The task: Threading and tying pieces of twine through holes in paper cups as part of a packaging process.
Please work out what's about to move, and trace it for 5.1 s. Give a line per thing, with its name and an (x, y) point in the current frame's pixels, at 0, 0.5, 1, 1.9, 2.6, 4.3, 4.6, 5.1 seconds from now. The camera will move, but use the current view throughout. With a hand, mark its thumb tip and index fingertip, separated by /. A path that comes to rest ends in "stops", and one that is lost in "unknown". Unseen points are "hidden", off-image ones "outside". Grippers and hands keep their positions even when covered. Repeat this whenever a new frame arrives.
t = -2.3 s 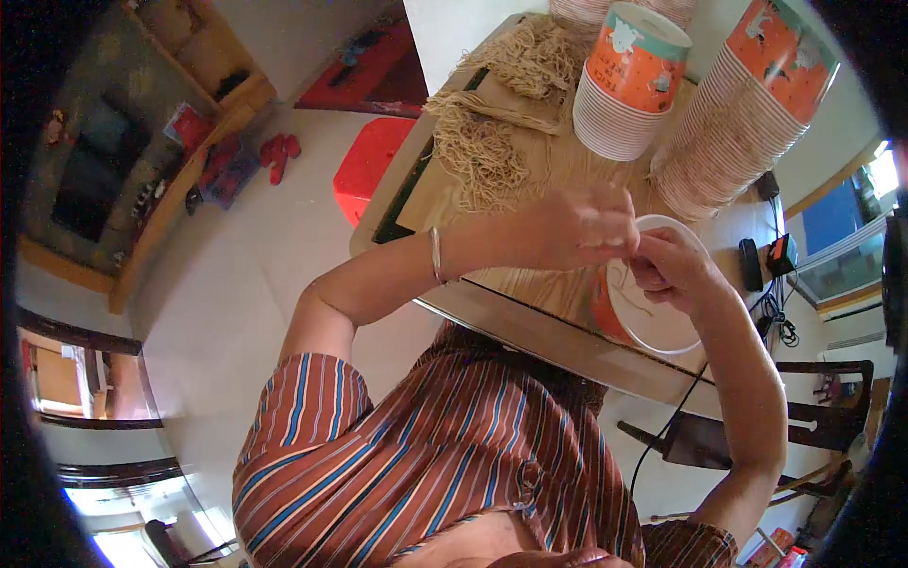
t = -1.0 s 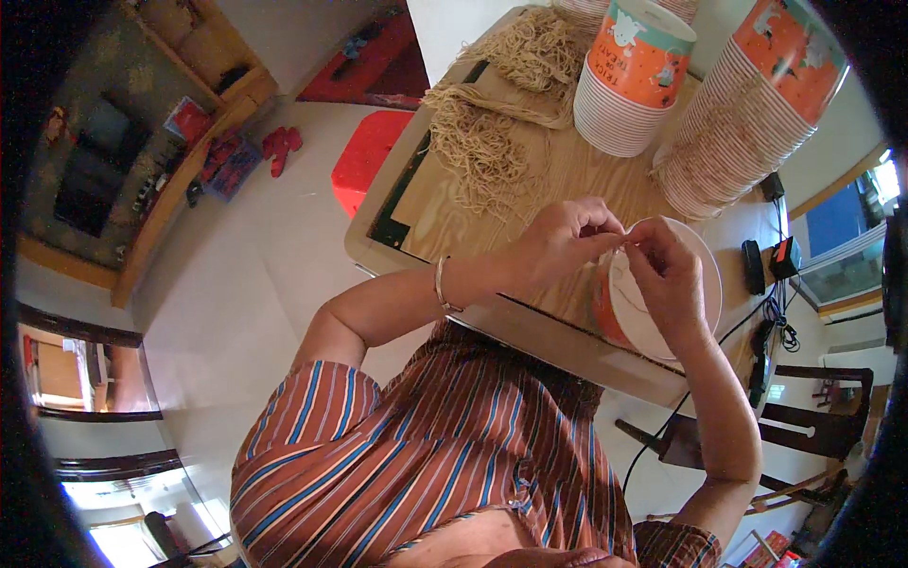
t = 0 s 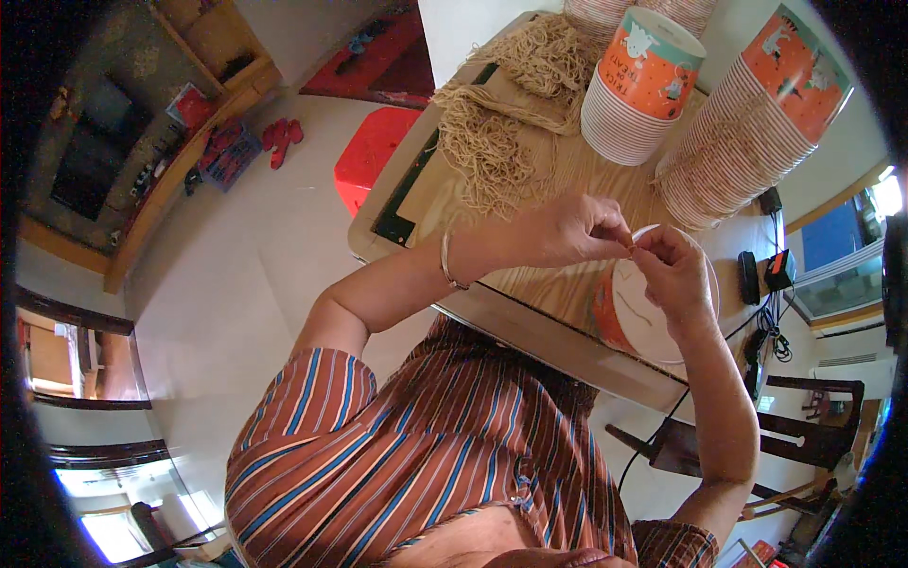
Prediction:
left hand: (624, 259)/(623, 250) (619, 254)/(624, 250) (624, 254)/(624, 246) (621, 256)/(626, 246) (626, 241)/(629, 252) (631, 257)/(630, 259) (626, 259)/(626, 259) (604, 266)/(609, 261)
right hand: (635, 250)/(638, 250) (637, 252)/(637, 256) (640, 254)/(645, 245) (645, 251)/(639, 255) (646, 254)/(649, 242) (648, 246)/(653, 251) stops

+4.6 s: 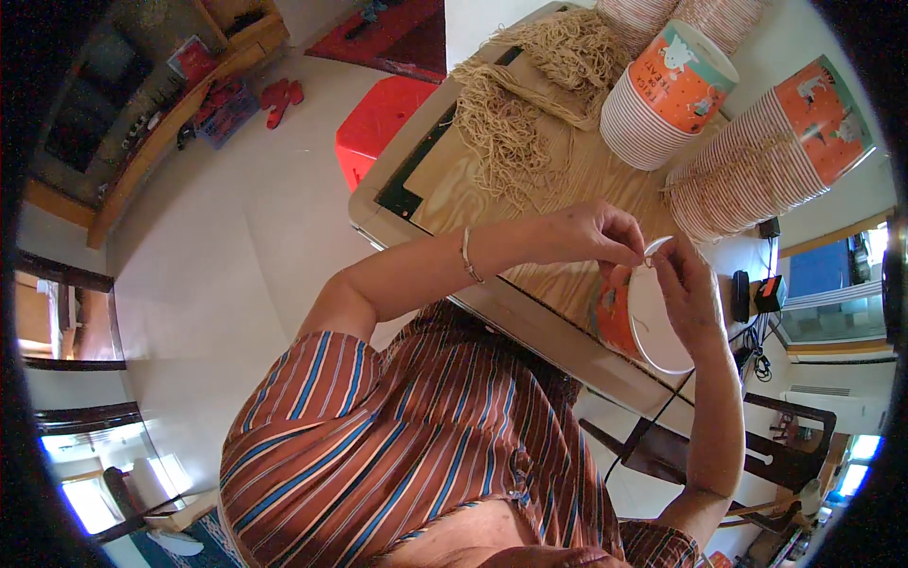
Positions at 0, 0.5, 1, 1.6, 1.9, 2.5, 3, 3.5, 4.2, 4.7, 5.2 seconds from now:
orange paper cup with white interior: (653, 308) (652, 307) (650, 305) (650, 306) (653, 305) (665, 307) (658, 274) (645, 277) (642, 288) (643, 291) (636, 286)
piece of tan twine: (648, 263) (639, 265) (635, 267) (645, 269) (651, 275) (662, 280) (690, 293) (691, 293) (700, 303) (652, 284) (628, 281)
left hand: (637, 264)/(635, 264) (613, 268)/(618, 263) (615, 273)/(614, 265) (637, 278)/(634, 269) (632, 282)/(631, 275) (619, 296)/(627, 288) (636, 346)/(652, 333) (662, 245)/(668, 246) (623, 265)/(629, 247) (634, 284)/(642, 270) (605, 270)/(615, 257)
right hand: (658, 256)/(665, 262) (657, 263)/(662, 266) (654, 265)/(652, 267) (651, 261)/(655, 263) (669, 266)/(671, 254) (698, 262)/(702, 252) (718, 244)/(720, 230) (728, 257)/(729, 244) (705, 288)/(711, 259) (647, 292)/(643, 274) (664, 312)/(673, 280)

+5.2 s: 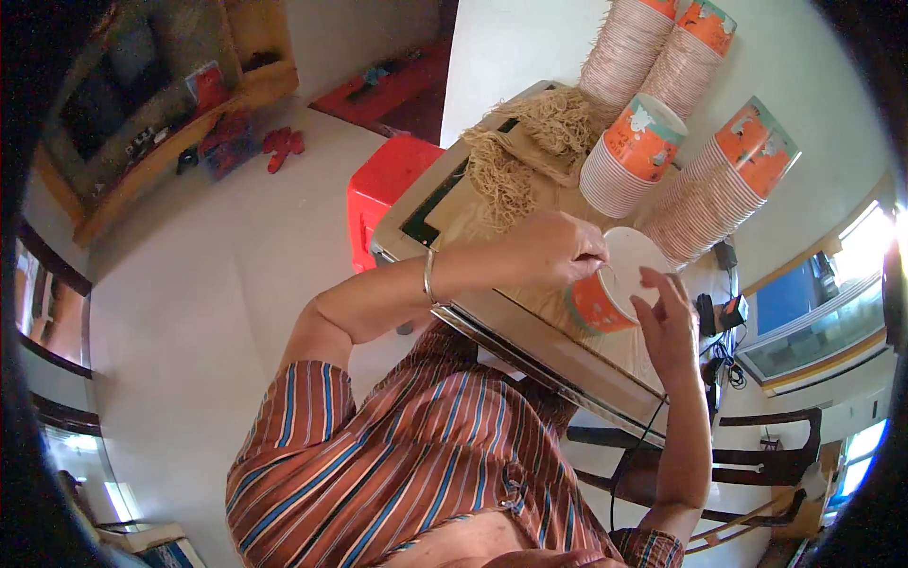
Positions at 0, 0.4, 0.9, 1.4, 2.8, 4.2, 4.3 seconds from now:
orange paper cup with white interior: (619, 281) (630, 284) (634, 277) (643, 292) (642, 308) (639, 318) (639, 318)
piece of tan twine: (613, 277) (646, 249) (638, 295) (648, 288) (646, 279) (614, 302) (614, 302)
left hand: (595, 269)/(602, 261) (635, 257)/(632, 247) (634, 236)/(635, 228) (609, 267)/(607, 258) (653, 262)/(642, 258) (602, 279)/(607, 275) (602, 279)/(607, 276)
right hand: (642, 300)/(646, 275) (643, 263)/(645, 245) (653, 268)/(652, 272) (663, 272)/(658, 276) (652, 274)/(651, 274) (622, 290)/(616, 299) (622, 290)/(616, 299)

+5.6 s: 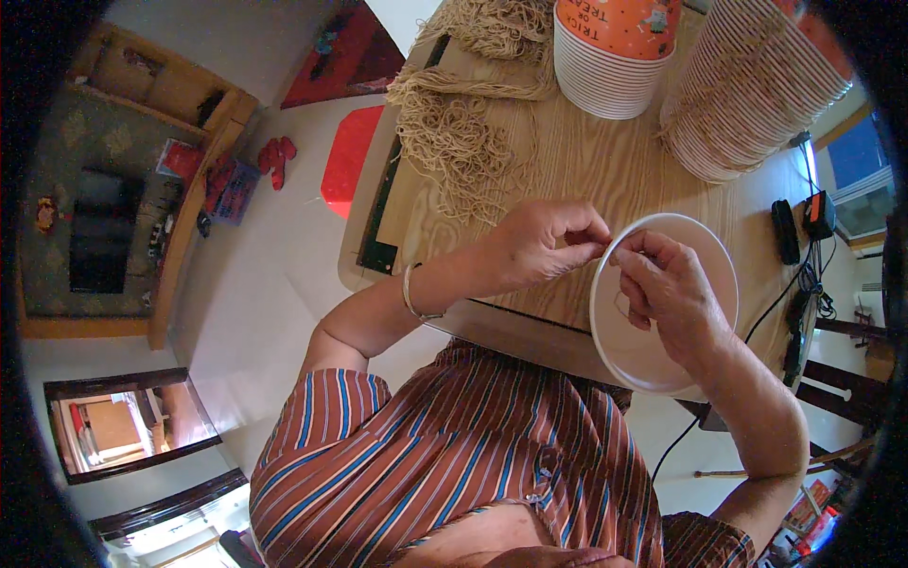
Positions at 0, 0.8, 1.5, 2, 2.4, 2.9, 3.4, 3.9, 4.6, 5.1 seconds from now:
piece of tan twine: (616, 273) (619, 246) (652, 239) (651, 236) (646, 272) (638, 266) (641, 253) (645, 249) (651, 256) (649, 266)
left hand: (594, 254)/(602, 245) (609, 226)/(616, 218) (657, 239)/(659, 235) (655, 236)/(662, 231) (624, 285)/(633, 275) (623, 281)/(629, 271) (630, 246)/(632, 241) (640, 259)/(640, 249) (640, 271)/(639, 257) (637, 273)/(638, 259)
right hand: (622, 252)/(613, 266) (609, 255)/(607, 265) (642, 278)/(636, 237) (636, 257)/(652, 253) (649, 244)/(644, 269) (643, 257)/(639, 271) (643, 261)/(648, 258) (656, 260)/(658, 255) (654, 255)/(656, 256) (657, 259)/(654, 266)

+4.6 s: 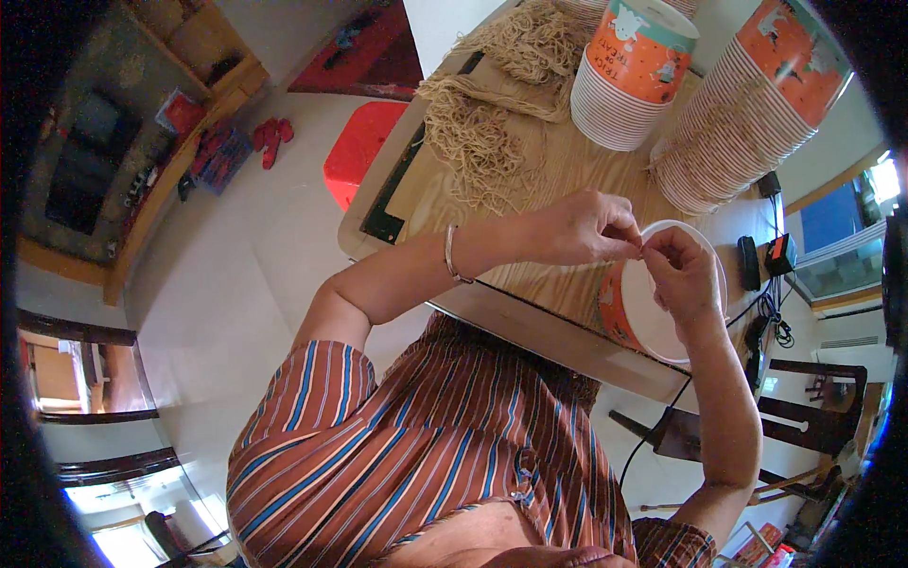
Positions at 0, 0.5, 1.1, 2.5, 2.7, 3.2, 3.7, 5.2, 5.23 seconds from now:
right hand: (645, 252)/(645, 253) (650, 251)/(646, 258) (650, 250)/(648, 245) (650, 254)/(647, 259) (651, 252)/(646, 260) (660, 247)/(662, 236) (654, 259)/(654, 246) (657, 252)/(659, 255) (658, 252)/(659, 255)

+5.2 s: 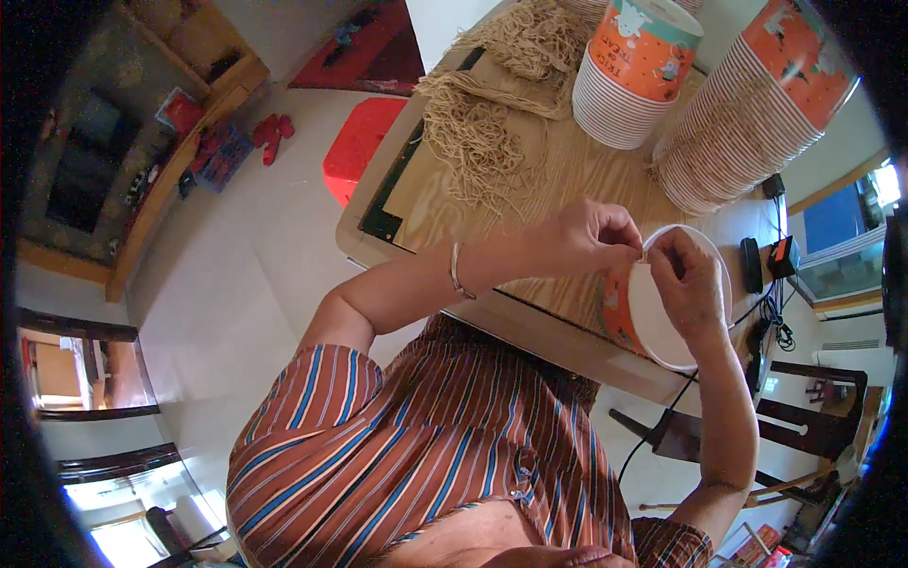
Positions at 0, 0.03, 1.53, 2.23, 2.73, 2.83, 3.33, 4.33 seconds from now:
orange paper cup with white interior: (664, 298) (664, 298) (669, 302) (669, 306) (680, 296) (679, 288) (687, 308) (678, 311)
piece of tan twine: (643, 258) (643, 258) (650, 263) (657, 274) (664, 270) (683, 264) (723, 327) (724, 344)
left hand: (636, 260)/(635, 256) (636, 260)/(635, 255) (637, 267)/(640, 250) (646, 283)/(645, 272) (640, 281)/(636, 271) (636, 269)/(634, 260) (643, 268)/(646, 259) (646, 261)/(644, 239)
right hand: (655, 253)/(657, 256) (655, 253)/(657, 256) (664, 255)/(665, 262) (663, 257)/(670, 231) (693, 279)/(698, 255) (723, 283)/(727, 272) (731, 234)/(730, 233) (746, 300)/(757, 308)

